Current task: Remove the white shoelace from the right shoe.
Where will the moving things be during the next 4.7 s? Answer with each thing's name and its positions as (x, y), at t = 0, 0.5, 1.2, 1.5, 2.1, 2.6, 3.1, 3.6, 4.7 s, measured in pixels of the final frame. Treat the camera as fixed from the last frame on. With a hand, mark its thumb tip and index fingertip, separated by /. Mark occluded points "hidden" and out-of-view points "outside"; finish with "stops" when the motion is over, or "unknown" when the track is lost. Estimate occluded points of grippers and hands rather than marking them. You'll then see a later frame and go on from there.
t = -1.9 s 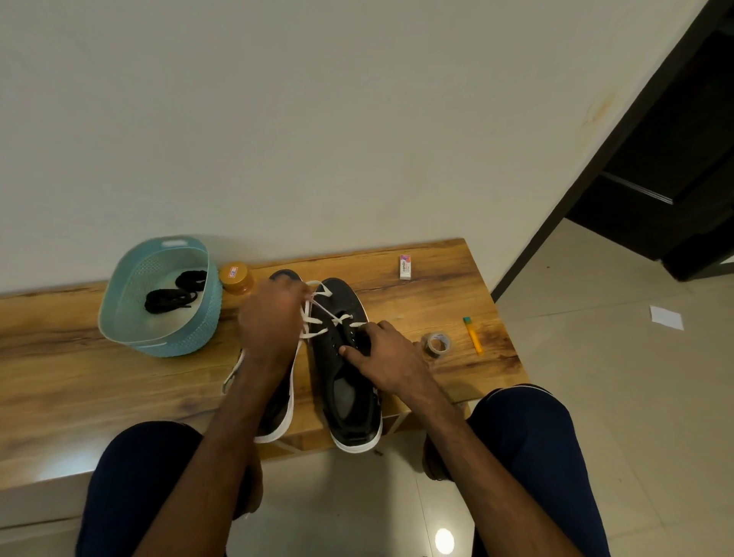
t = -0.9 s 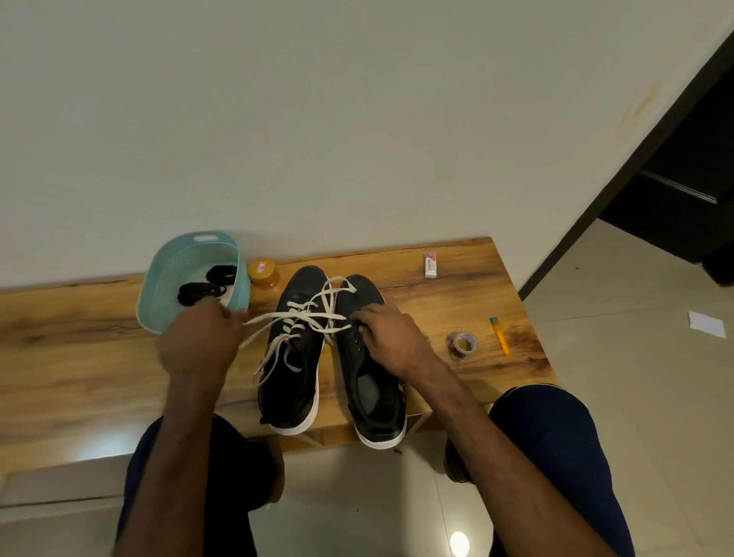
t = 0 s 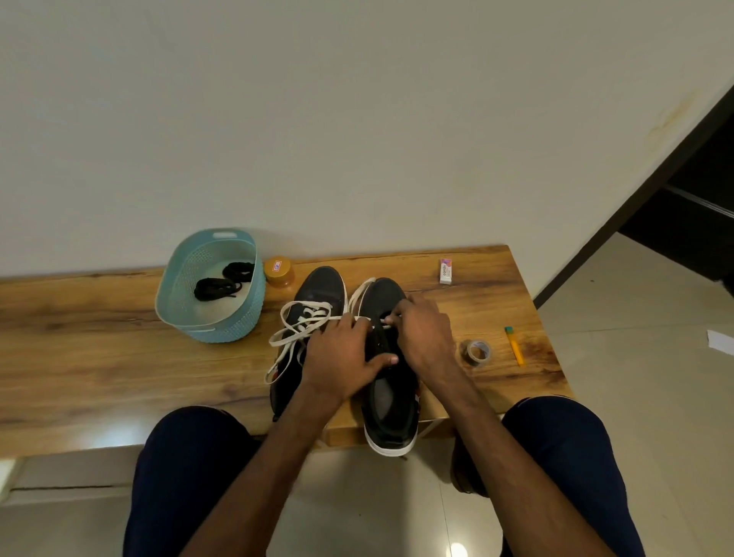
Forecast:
white shoelace: (351, 312) (352, 317) (356, 319) (394, 309) (369, 322) (442, 328) (404, 313) (403, 312) (385, 295)
left hand: (394, 355)/(363, 330) (389, 352)/(364, 343) (388, 360)/(363, 320) (389, 363)/(362, 320) (386, 363)/(362, 320) (395, 341)/(364, 329) (389, 334)/(392, 310) (394, 318)/(380, 311) (376, 284)/(361, 298)
right hand: (391, 313)/(393, 315) (385, 323)/(377, 312) (389, 325)/(391, 319) (434, 269)/(425, 274) (399, 326)/(391, 318) (459, 273)/(449, 271) (388, 337)/(399, 324) (404, 340)/(410, 333) (409, 331)/(413, 343)

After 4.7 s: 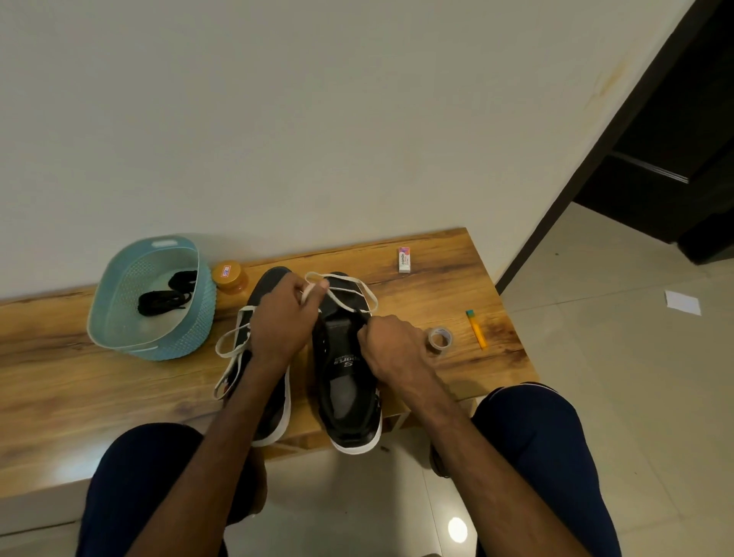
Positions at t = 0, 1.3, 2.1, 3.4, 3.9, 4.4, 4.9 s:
white shoelace: (335, 292) (273, 308) (285, 301) (345, 279) (312, 327) (363, 279) (325, 318)
left hand: (323, 281)/(311, 297) (177, 262)/(183, 269) (323, 290)/(314, 290) (327, 376)/(300, 337) (331, 379)/(302, 341) (327, 379)/(302, 351) (330, 379)/(305, 353)
right hand: (363, 326)/(371, 338) (365, 322)/(374, 337) (363, 324)/(374, 341) (384, 255)/(381, 246) (319, 320)/(318, 311) (398, 249)/(383, 255) (331, 323)/(327, 314)

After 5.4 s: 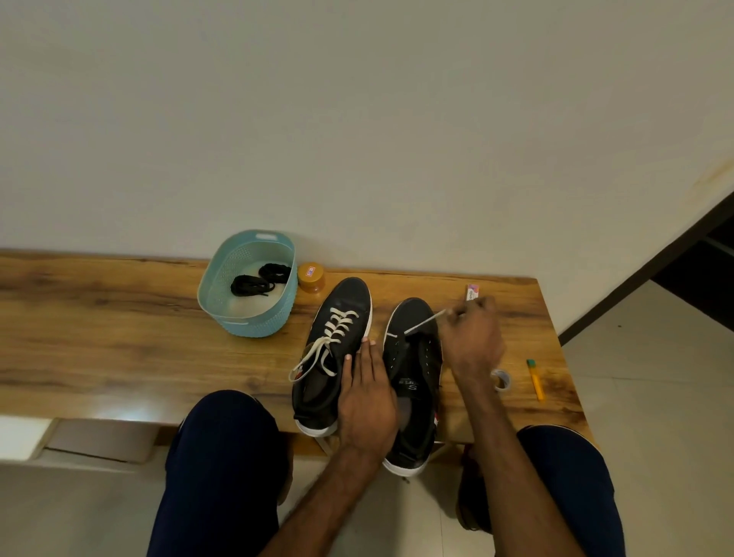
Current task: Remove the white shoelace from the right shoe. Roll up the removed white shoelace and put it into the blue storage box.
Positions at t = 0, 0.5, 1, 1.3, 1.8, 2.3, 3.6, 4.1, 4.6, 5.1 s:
white shoelace: (432, 319) (418, 331) (420, 385) (423, 379) (359, 372) (363, 381) (373, 390) (377, 413) (373, 416) (394, 440)
left hand: (384, 384)/(367, 352) (417, 377)/(381, 337) (425, 416)/(387, 368) (418, 397)/(387, 353) (308, 387)/(323, 370) (357, 415)/(363, 400) (394, 473)/(396, 462) (393, 459)/(380, 443) (382, 444)/(367, 439) (364, 438)/(393, 407)
right hand: (448, 313)/(455, 311) (427, 305)/(421, 307) (433, 378)/(426, 381) (438, 363)/(431, 365) (365, 366)/(362, 366) (370, 349)/(367, 351) (382, 415)/(354, 440) (394, 411)/(357, 418) (379, 425)/(348, 442) (396, 428)/(362, 442)

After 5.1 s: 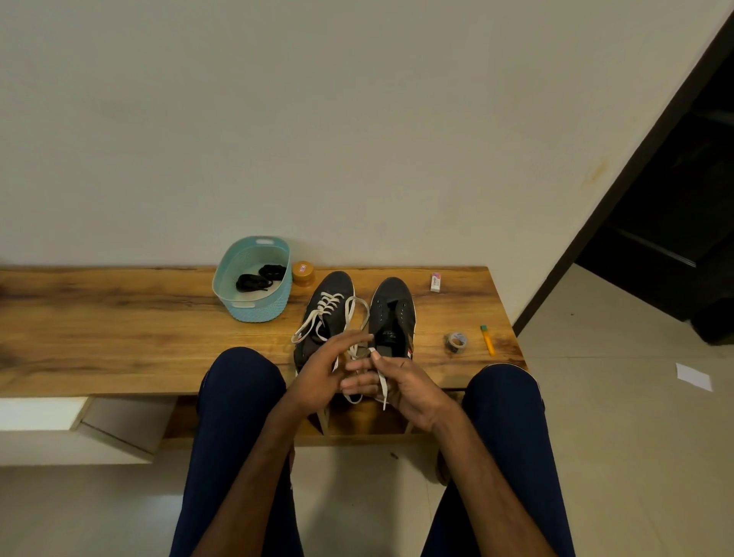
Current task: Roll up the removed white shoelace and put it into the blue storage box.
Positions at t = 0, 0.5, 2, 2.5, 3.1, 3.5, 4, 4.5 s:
white shoelace: (374, 365) (390, 369) (379, 369) (385, 362) (381, 378) (389, 353) (385, 378) (391, 351)
left hand: (352, 369)/(372, 344) (365, 366)/(374, 373) (369, 358)/(376, 363) (386, 382)/(381, 399) (368, 351)/(369, 363) (390, 388)/(382, 401) (369, 355)/(370, 368) (380, 386)/(373, 404)
right hand: (374, 353)/(350, 366) (391, 339)/(367, 329) (390, 324)/(344, 357) (398, 327)/(361, 364) (407, 325)/(345, 380) (409, 323)/(364, 338) (422, 323)/(351, 371) (425, 317)/(369, 335)

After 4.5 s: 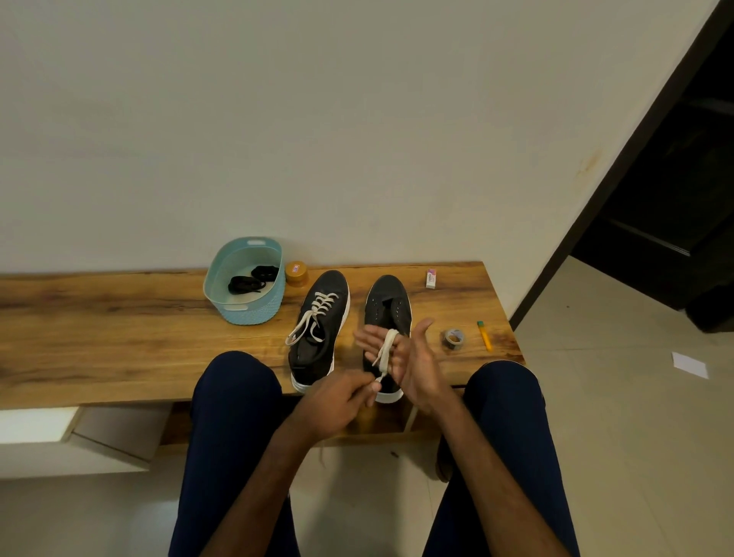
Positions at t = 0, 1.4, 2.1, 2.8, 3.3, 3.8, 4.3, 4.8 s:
white shoelace: (387, 350) (386, 378) (373, 375) (374, 366) (375, 349) (390, 349) (384, 353) (384, 362)
left hand: (377, 386)/(370, 405) (370, 348)/(369, 369) (378, 364)/(363, 367) (370, 364)/(371, 357) (369, 356)/(363, 348) (372, 366)/(378, 362) (370, 353)/(388, 360) (367, 367)/(378, 367)
right hand: (420, 315)/(364, 335) (424, 322)/(344, 378) (395, 334)/(357, 357) (393, 336)/(359, 348) (388, 339)/(361, 338) (374, 350)/(359, 346) (393, 336)/(374, 331) (378, 353)/(363, 359)

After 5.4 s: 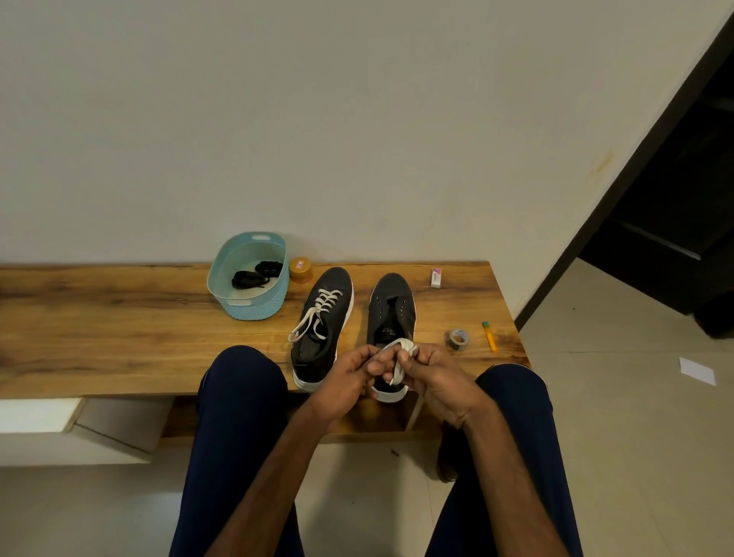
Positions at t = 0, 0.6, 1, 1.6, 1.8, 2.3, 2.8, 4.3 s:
white shoelace: (400, 358) (392, 354) (383, 365) (391, 357) (394, 359) (383, 355) (372, 362) (247, 269)
left hand: (382, 360)/(393, 360) (382, 354)/(392, 356) (370, 361)/(378, 365) (380, 359)/(387, 356) (394, 359)/(395, 357) (384, 367)/(390, 369) (370, 370)/(374, 351) (240, 275)/(241, 278)
right hand: (395, 353)/(376, 358) (398, 345)/(384, 355) (392, 350)/(378, 367) (402, 334)/(383, 347) (406, 335)/(393, 349) (391, 342)/(373, 353) (372, 360)/(363, 363) (246, 270)/(244, 260)

